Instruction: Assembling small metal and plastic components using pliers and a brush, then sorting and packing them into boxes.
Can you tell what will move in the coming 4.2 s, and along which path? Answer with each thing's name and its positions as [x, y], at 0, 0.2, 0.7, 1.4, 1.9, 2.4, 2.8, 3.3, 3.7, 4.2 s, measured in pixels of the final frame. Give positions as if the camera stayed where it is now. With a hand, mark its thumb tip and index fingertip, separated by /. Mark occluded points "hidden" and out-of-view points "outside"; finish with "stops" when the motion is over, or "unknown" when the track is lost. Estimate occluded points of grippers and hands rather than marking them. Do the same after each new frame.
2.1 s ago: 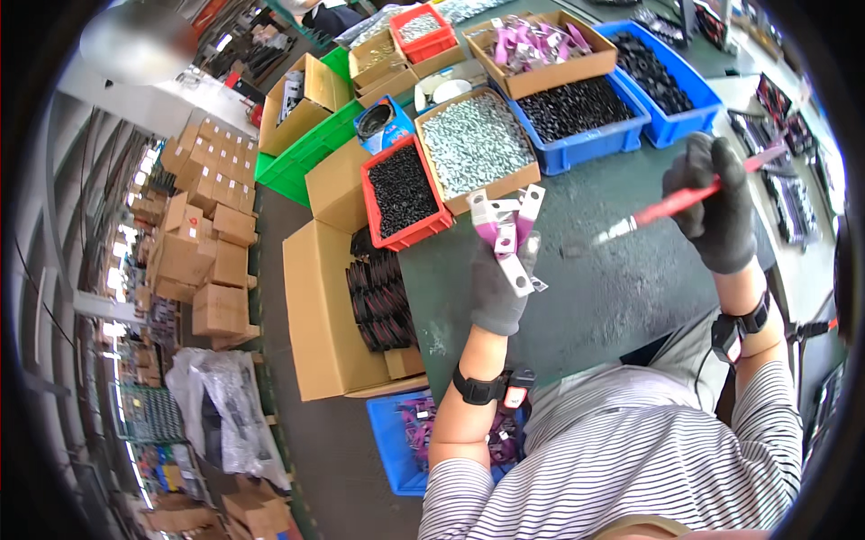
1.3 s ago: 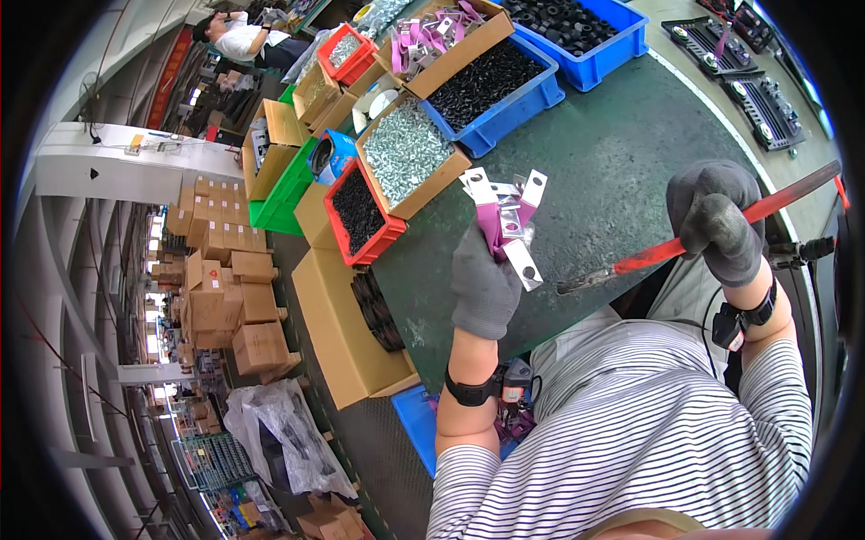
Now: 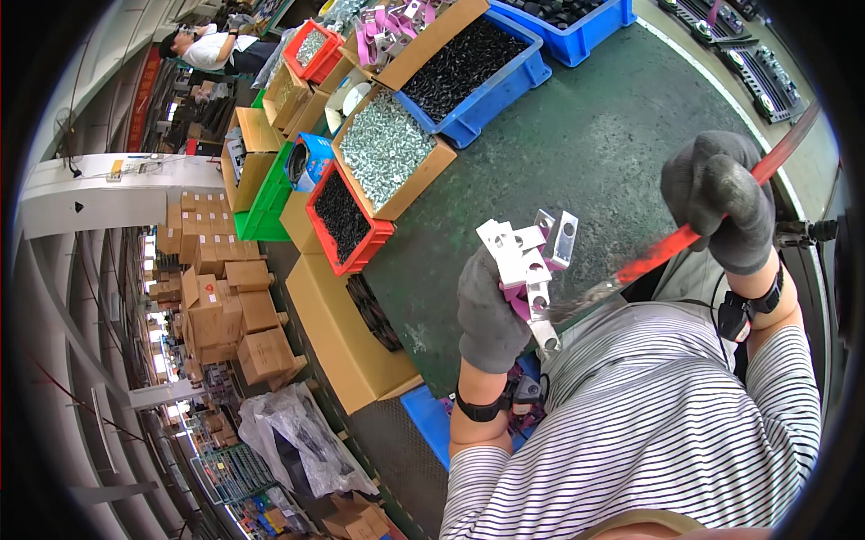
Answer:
red-handled brush: [689, 236] [704, 209] [684, 212] [723, 198] [717, 183] [690, 193] [701, 186] [710, 184] [708, 163] [668, 227]
large bunch of pink and silver metal brackets: [527, 270] [531, 269] [540, 278] [520, 278] [546, 287] [543, 286] [564, 291] [572, 279] [494, 266] [489, 241]
left hand: [538, 280]/[527, 250] [535, 272]/[522, 245] [552, 283]/[538, 252] [537, 276]/[521, 252] [553, 300]/[541, 258] [555, 294]/[550, 263] [576, 292]/[569, 264] [583, 283]/[572, 252] [520, 263]/[520, 240] [471, 223]/[498, 217]
right hand: [724, 161]/[715, 210] [749, 128]/[738, 183] [721, 141]/[703, 188] [760, 143]/[741, 179] [756, 126]/[727, 153] [712, 144]/[689, 175] [723, 134]/[697, 151] [749, 134]/[728, 156] [761, 114]/[747, 147] [708, 202]/[694, 215]

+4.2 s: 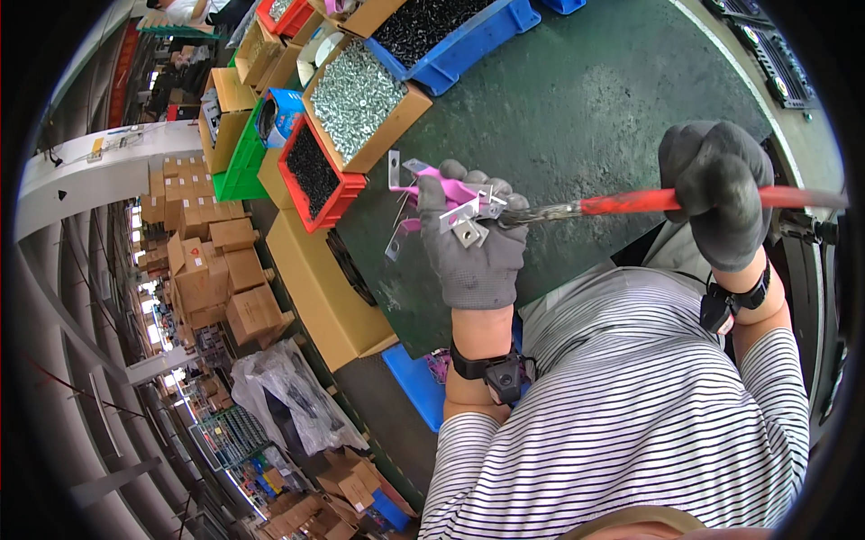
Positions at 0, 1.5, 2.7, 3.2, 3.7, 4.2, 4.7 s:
red-handled brush: [662, 200] [681, 165] [684, 76] [609, 110] [662, 161] [702, 174] [698, 186]
large bunch of pink and silver metal brackets: [443, 202] [471, 204] [493, 216] [495, 250] [498, 296] [507, 292] [509, 287]
left hand: [423, 181]/[454, 174] [457, 183]/[486, 173] [469, 188]/[476, 178] [542, 265]/[540, 232] [521, 285]/[516, 293] [528, 274]/[526, 274] [520, 272]/[528, 251]
right hand: [720, 175]/[697, 188] [740, 174]/[712, 161] [712, 84]/[659, 54] [611, 112]/[567, 109] [712, 125]/[663, 166] [717, 147]/[679, 147] [747, 151]/[717, 162]

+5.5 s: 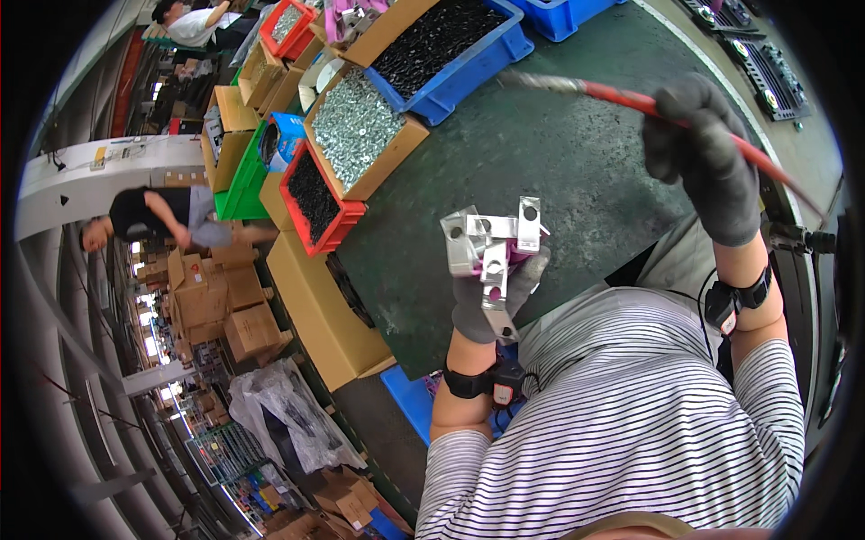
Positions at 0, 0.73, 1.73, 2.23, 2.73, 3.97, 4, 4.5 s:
red-handled brush: [669, 112] [669, 128] [578, 238] [642, 207] [659, 244] [722, 113] [721, 111] [705, 122]
large bunch of pink and silver metal brackets: [496, 251] [555, 254] [538, 277] [531, 259] [540, 262] [463, 244] [452, 245] [415, 242]
left hand: [543, 255]/[520, 232] [558, 264]/[549, 235] [559, 275]/[543, 244] [539, 271]/[530, 249] [550, 270]/[539, 245] [509, 247]/[507, 214] [490, 244]/[496, 210] [390, 231]/[406, 211]
right hand: [701, 123]/[658, 111] [691, 140]/[641, 124] [554, 283]/[531, 229] [682, 199]/[657, 215] [688, 289]/[670, 265] [762, 107]/[737, 106] [758, 106]/[733, 105] [723, 113]/[705, 114]

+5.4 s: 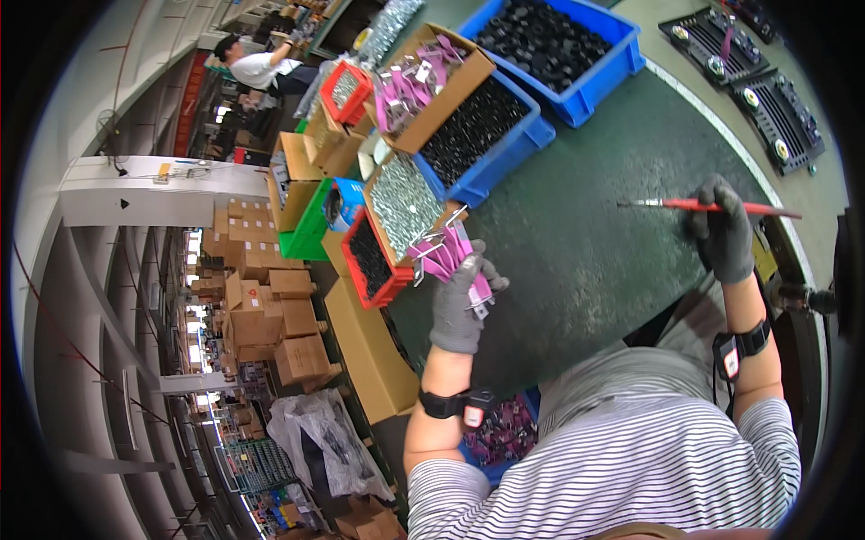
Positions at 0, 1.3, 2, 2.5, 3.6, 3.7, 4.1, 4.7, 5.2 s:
red-handled brush: [708, 207] [684, 213] [691, 262] hidden [666, 257] [677, 255] [713, 249] [704, 246] [688, 256]
left hand: [467, 256]/[479, 244] [345, 318]/[336, 313] [495, 451]/[490, 457] [495, 439]/[498, 437] [496, 419]/[469, 409] [487, 413]/[460, 401] [485, 421]/[460, 403] [518, 447]/[516, 449] [474, 465]/[475, 465]
right hand: [723, 186]/[708, 197] [707, 196]/[696, 210] [713, 266]/[688, 264] [694, 276]/[666, 279] [688, 238]/[670, 246] [694, 239]/[676, 248] [723, 231]/[704, 239] [720, 229]/[703, 239] [703, 239]/[691, 249]

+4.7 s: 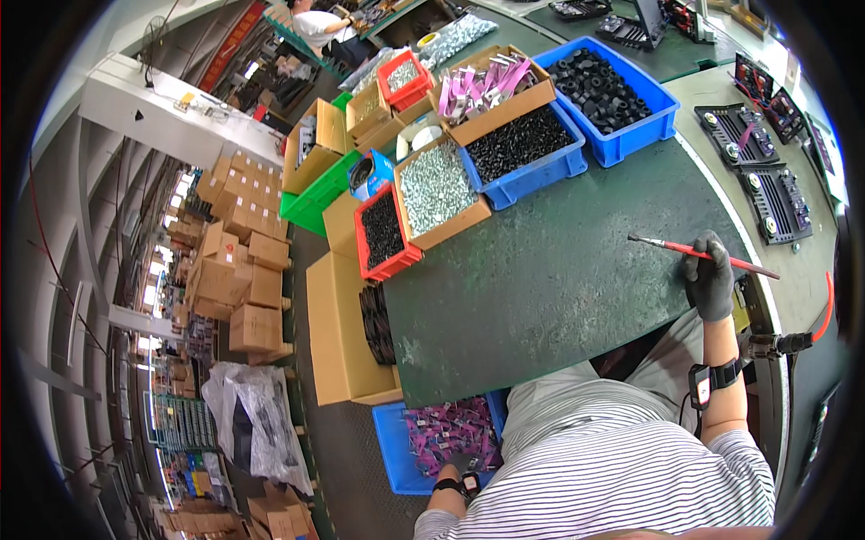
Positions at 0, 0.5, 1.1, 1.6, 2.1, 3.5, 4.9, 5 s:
red-handled brush: [703, 254] [689, 264] [635, 278] [632, 270] [588, 289] [598, 324] [578, 343] [581, 339]
small bunch of pink and silver metal brackets: hidden hidden [400, 336] [485, 271] [470, 302] [509, 292] stops
left hand: [476, 457]/[472, 460] [428, 467]/[428, 467] [411, 340]/[402, 331] [497, 277]/[493, 263] [453, 292]/[457, 315] [486, 282]/[508, 282] stops
right hand: [717, 241]/[703, 249] [702, 252]/[692, 258] [661, 265]/[641, 274] [650, 257]/[631, 263] [610, 276]/[600, 291] [600, 334]/[600, 325] [571, 343]/[572, 341] [577, 344]/[579, 340]

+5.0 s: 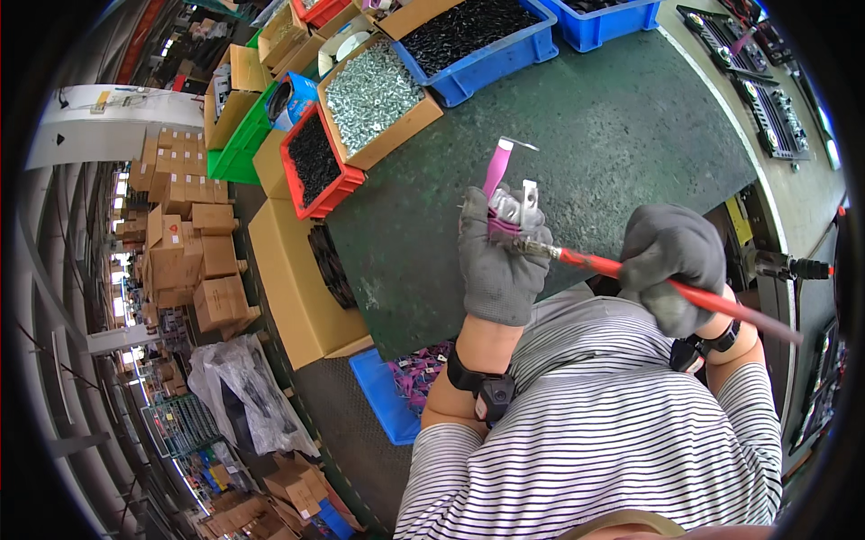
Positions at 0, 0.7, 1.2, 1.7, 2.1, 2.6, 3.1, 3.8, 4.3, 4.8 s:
red-handled brush: [642, 277] [669, 203] [696, 189] [690, 240] [690, 228] [686, 155] [679, 174] [704, 176] [695, 179] [681, 186]
small bunch of pink and silver metal brackets: [507, 202] [524, 203] [526, 210] [555, 217] [551, 218] [500, 198] [509, 190] [483, 174] [477, 180] [476, 184]
left hand: [469, 196]/[499, 189] [510, 181]/[541, 194] [562, 207]/[542, 194] [578, 223]/[561, 207] [573, 223]/[560, 210] [506, 181]/[516, 178] [486, 176]/[512, 161] [488, 171]/[479, 160] [435, 181]/[450, 164] [425, 215]/[414, 226]
right hand: [634, 285]/[642, 279] [705, 233]/[686, 217] [735, 218]/[699, 207] [709, 271]/[677, 254] [712, 234]/[687, 239] [714, 193]/[684, 183] [694, 200]/[677, 191] [711, 168]/[686, 174] [700, 169]/[677, 179] [679, 178]/[658, 189]

